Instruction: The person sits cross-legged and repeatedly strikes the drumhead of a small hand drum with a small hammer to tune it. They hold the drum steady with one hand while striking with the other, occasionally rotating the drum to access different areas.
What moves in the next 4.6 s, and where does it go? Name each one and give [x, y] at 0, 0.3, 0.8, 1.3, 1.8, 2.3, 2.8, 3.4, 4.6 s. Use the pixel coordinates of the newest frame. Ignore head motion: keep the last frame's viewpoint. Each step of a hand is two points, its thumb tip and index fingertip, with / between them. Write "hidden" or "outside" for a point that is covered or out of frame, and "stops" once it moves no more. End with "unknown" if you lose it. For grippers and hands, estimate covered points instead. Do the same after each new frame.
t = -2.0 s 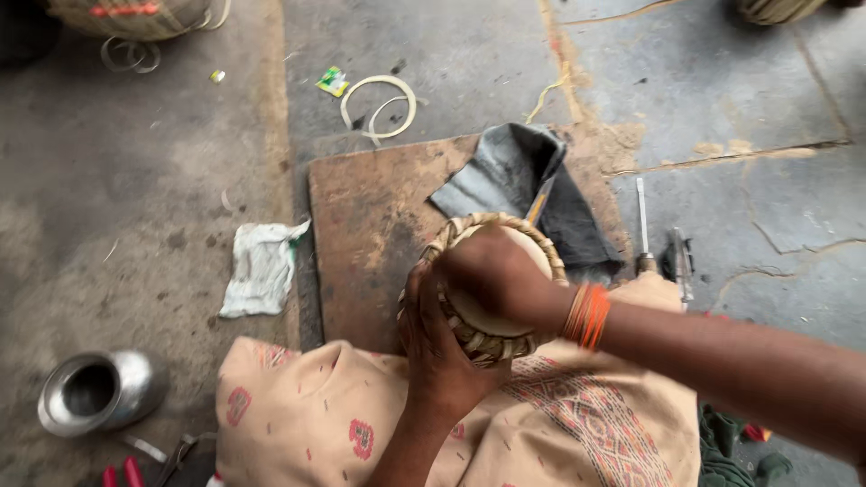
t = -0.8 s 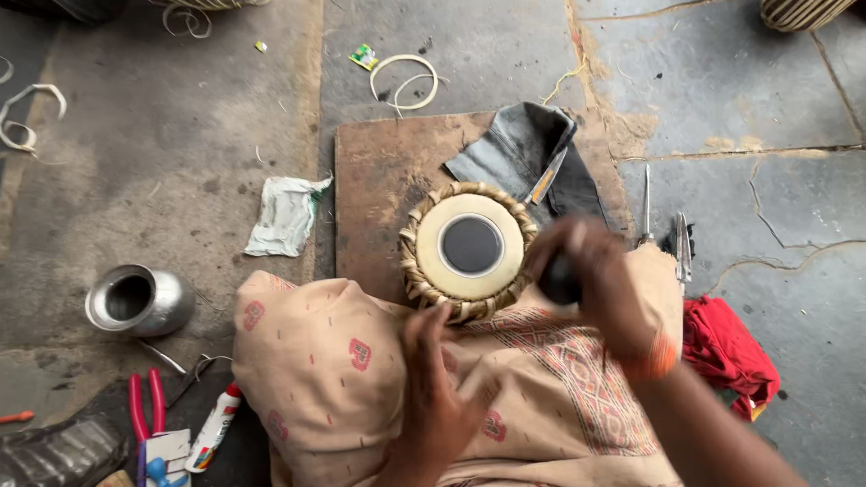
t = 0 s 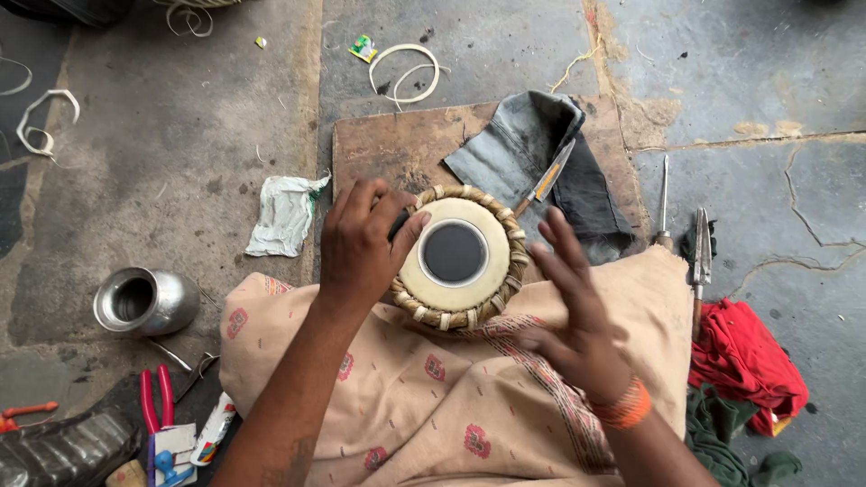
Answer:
small tabla hand drum: [453, 257] [450, 261] [449, 247] [453, 251] [457, 253] [455, 253] [438, 249] [422, 240] [413, 241]
smooth black stone: [398, 225] [391, 225] [380, 227] [370, 228] [380, 269] [409, 197] [424, 214] hidden hidden
left hand: [431, 224]/[412, 208] [485, 236]/[475, 233] [472, 222]/[457, 224] [353, 181]/[365, 203] [365, 218]/[374, 239] [433, 177]/[418, 194] [452, 190]/[425, 205] [419, 201]/[401, 212] [414, 225]/[394, 234]
right hand: [490, 337]/[509, 245] [472, 326]/[489, 231] [497, 313]/[495, 205] [476, 318]/[461, 263] [490, 290]/[473, 238] [505, 312]/[504, 238] [454, 325]/[496, 215] [426, 313]/[481, 203] [426, 321]/[471, 206]

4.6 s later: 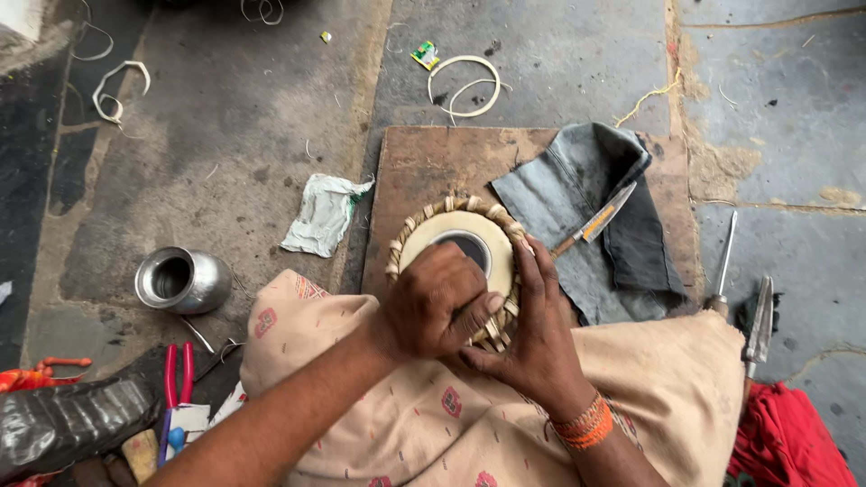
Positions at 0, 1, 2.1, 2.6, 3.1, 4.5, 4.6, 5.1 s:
small tabla hand drum: [457, 268] [457, 276] [463, 269] [467, 268] [468, 274] [463, 270] [482, 302] [482, 275]
left hand: [461, 252]/[438, 256] [461, 260]/[440, 255] [467, 210]/[454, 214] [486, 201]/[468, 208] [508, 206]/[484, 210] [547, 262]/[524, 259] [551, 274]/[524, 271] [558, 261]/[528, 266]
right hand: [458, 352]/[525, 242] [457, 353]/[521, 242] [458, 352]/[534, 239] [462, 345]/[535, 237] [463, 343]/[532, 236] [466, 367]/[527, 267] [485, 375]/[541, 263] [532, 343]/[560, 239]

